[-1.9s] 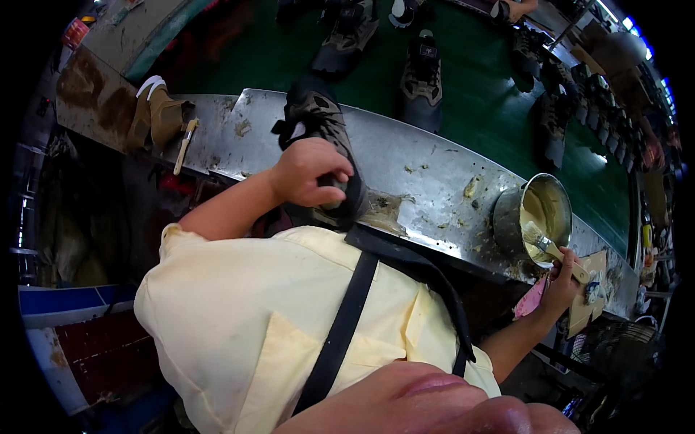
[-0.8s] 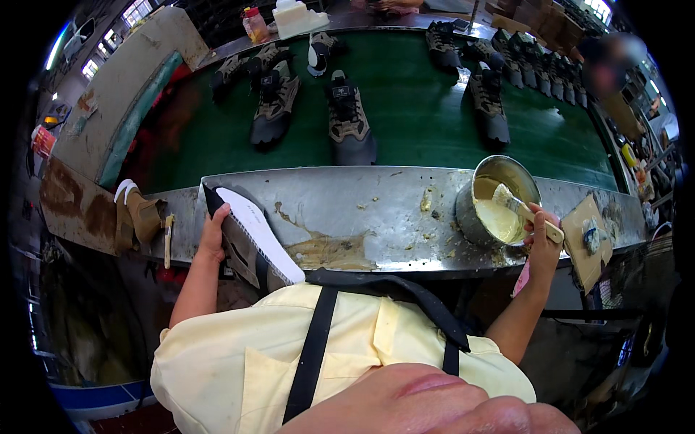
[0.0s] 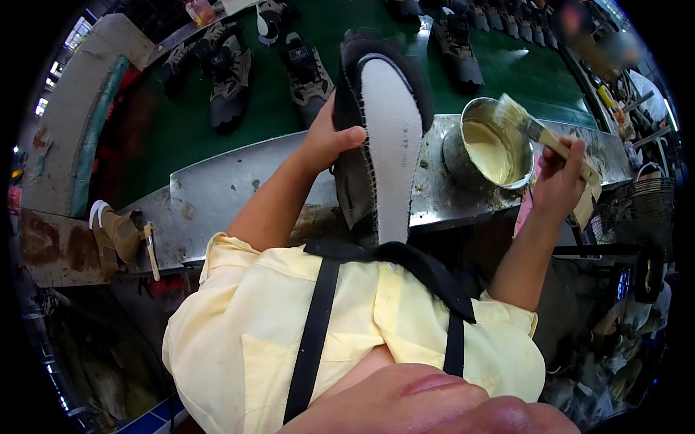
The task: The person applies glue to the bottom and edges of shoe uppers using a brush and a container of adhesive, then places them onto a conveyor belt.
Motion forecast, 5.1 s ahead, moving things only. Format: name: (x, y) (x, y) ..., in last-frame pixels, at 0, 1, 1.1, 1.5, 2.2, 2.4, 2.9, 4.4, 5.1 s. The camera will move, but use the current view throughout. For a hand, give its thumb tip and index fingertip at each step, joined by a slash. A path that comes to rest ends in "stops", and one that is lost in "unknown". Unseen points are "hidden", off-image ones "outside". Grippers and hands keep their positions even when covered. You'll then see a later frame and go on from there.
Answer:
wooden-handled glue brush: (546, 138) (492, 118) (486, 153) (487, 79) (498, 150) (505, 162) (509, 154) (521, 78) (460, 99)
black and tan shoe upper: (382, 141) (396, 140) (393, 143) (402, 146) (399, 146) (396, 144) (402, 149) (409, 148) (414, 147)
left hand: (359, 132)/(370, 87) (375, 157)/(389, 87) (370, 152)/(380, 87) (379, 159)/(396, 91) (378, 149)/(386, 89) (372, 153)/(382, 87) (378, 156)/(386, 89) (371, 144)/(417, 95) (366, 100)/(412, 99)
right hand: (578, 143)/(558, 138) (524, 93)/(503, 105) (514, 129)/(495, 145) (522, 58)/(498, 70) (533, 157)/(510, 158) (530, 145)/(512, 144) (532, 144)/(518, 143) (522, 64)/(517, 56) (460, 102)/(467, 91)

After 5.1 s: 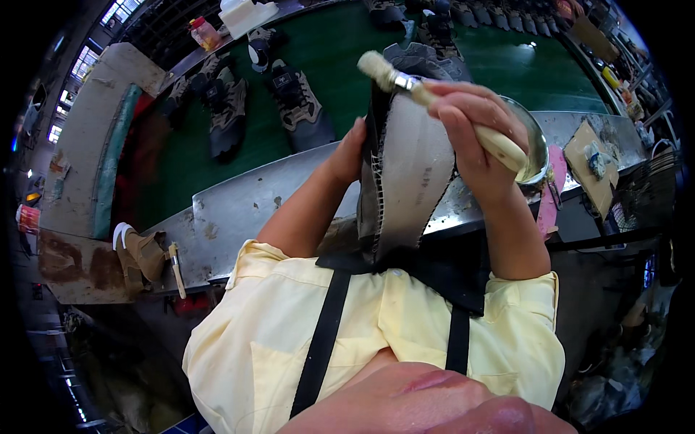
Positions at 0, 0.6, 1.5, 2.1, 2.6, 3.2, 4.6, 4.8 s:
wooden-handled glue brush: (440, 106) (434, 197) (512, 214) (385, 173) (516, 162) (478, 142) (514, 171) (499, 158)
black and tan shoe upper: (410, 157) (401, 155) (397, 158) (382, 146) (243, 143) hidden hidden hidden
left hand: (357, 117)/(406, 109) (327, 122)/(385, 114) (342, 163)/(399, 110) (326, 175)/(388, 128) (234, 148)/(212, 135) (185, 184)/(176, 173) (216, 126)/(226, 113) (217, 122)/(227, 107)
right hand: (440, 109)/(446, 98) (442, 232)/(440, 208) (536, 234)/(526, 216) (408, 200)/(401, 179) (532, 169)/(523, 164) (489, 142)/(480, 140) (513, 161)/(506, 161) (501, 148)/(494, 148)

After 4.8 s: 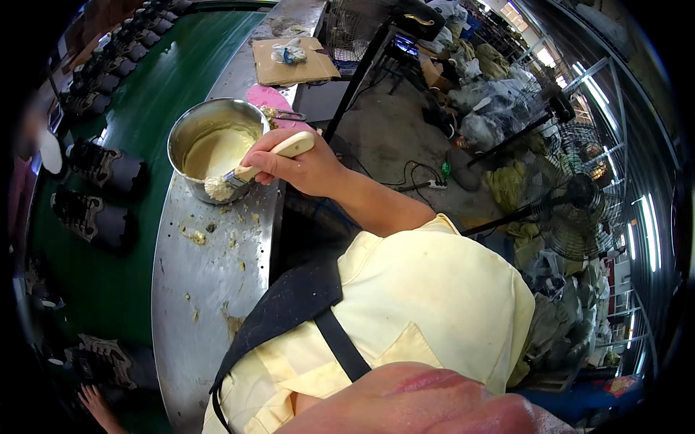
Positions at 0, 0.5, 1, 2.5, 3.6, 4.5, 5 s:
wooden-handled glue brush: (261, 165) (242, 126) (222, 131) (146, 181) (218, 191) (182, 138) (153, 163)
black and tan shoe upper: hidden hidden outside (191, 272) (186, 274) (188, 262) (193, 273)
right hand: (253, 157)/(247, 164) (248, 108)/(237, 121) (211, 121)/(216, 125) (138, 137)/(143, 163) (208, 158)/(206, 175) (167, 102)/(171, 123) (158, 121)/(149, 138)

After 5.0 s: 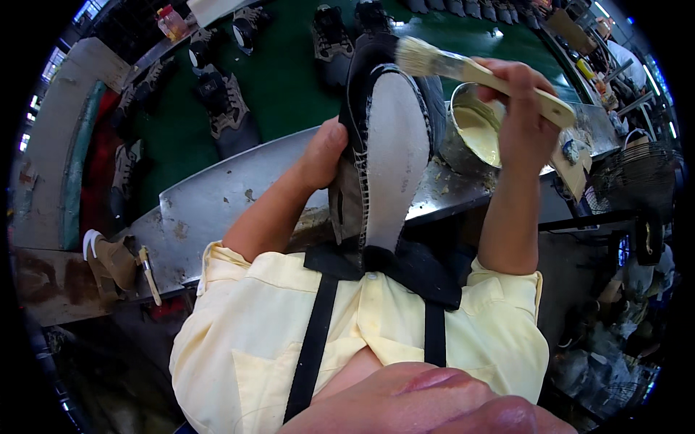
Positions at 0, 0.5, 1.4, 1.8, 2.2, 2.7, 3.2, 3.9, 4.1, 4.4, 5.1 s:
wooden-handled glue brush: (483, 78) (425, 96) (418, 100) (425, 128) (485, 85) (487, 186) (415, 101) (495, 34) (508, 36) (557, 56) (576, 35)
black and tan shoe upper: (386, 152) (392, 152) (384, 150) (377, 148) (406, 135) (385, 132) (377, 134) (393, 139) (397, 141) (414, 144) (434, 160)
left hand: (338, 124)/(380, 122) (323, 116)/(386, 122) (306, 107)/(370, 104) (297, 113)/(361, 110) (300, 91)/(375, 83) (295, 106)/(360, 97) (307, 133)/(370, 115) (392, 157)/(404, 124) (423, 167)/(417, 122) (446, 184)/(416, 124) (462, 207)/(428, 131)
right hand: (513, 69)/(496, 67) (433, 92)/(430, 87) (419, 136)/(406, 117) (428, 148)/(411, 132) (480, 76)/(475, 72) (495, 179)/(493, 176) (427, 116)/(423, 96) (520, 25)/(503, 18) (543, 25)/(522, 18) (588, 30)/(565, 33) (592, 2)/(576, 14)

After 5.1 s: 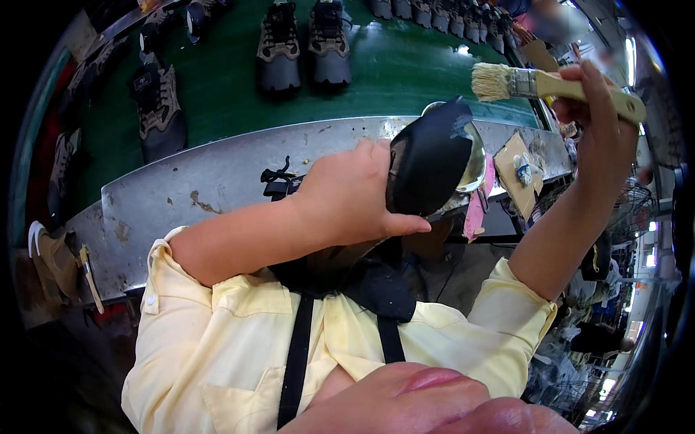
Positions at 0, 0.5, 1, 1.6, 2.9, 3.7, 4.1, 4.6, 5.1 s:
wooden-handled glue brush: (556, 87) (549, 109) (555, 170) (507, 199) (502, 211) (497, 192) (494, 167) (469, 150) (492, 148)
black and tan shoe upper: (396, 190) (399, 189) (286, 182) (88, 110) (104, 122) stops
black and tan shoe upper: (159, 111) (159, 111) (159, 111) (159, 111) (212, 89) (152, 78) (224, 144) (302, 148) (346, 155)
left hand: (412, 227)/(384, 151) (410, 227)/(381, 152) (355, 183)/(315, 115) (72, 147)/(84, 135) (204, 106)/(216, 68) (129, 71)/(141, 65) (179, 108)/(209, 95) (304, 140)/(314, 120) (335, 150)/(347, 120)
right hand: (586, 65)/(563, 67) (573, 69)/(554, 83) (575, 147)/(563, 158) (535, 190)/(522, 196) (523, 209)/(513, 209) (509, 191)/(500, 187) (502, 159)/(494, 158) (477, 140)/(470, 142) (515, 147)/(502, 145)

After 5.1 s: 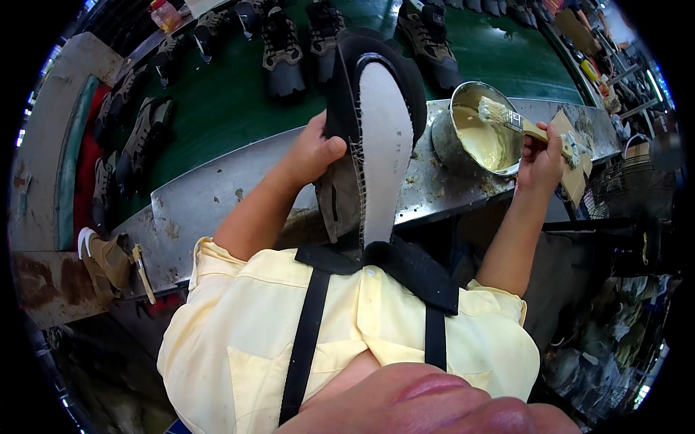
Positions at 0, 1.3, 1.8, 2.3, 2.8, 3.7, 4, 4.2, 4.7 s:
wooden-handled glue brush: (528, 128) (464, 65) (478, 73) (484, 77) (480, 134) (511, 105) (522, 97) (492, 67) (510, 108)
black and tan shoe upper: (372, 146) (378, 146) (377, 143) (381, 146) (372, 145) (385, 155) (391, 155) (393, 151) (382, 150)
left hand: (339, 145)/(364, 112) (341, 154)/(368, 117) (335, 156)/(363, 118) (347, 157)/(374, 119) (337, 137)/(362, 111) (343, 168)/(380, 122) (351, 172)/(389, 123) (349, 169)/(390, 124) (333, 161)/(381, 122)
right hand: (552, 125)/(538, 124) (509, 59)/(482, 67) (504, 77)/(484, 78) (503, 65)/(487, 59) (503, 121)/(485, 121) (556, 107)/(532, 96) (536, 83)/(522, 77) (512, 58)/(500, 49) (536, 91)/(516, 87)

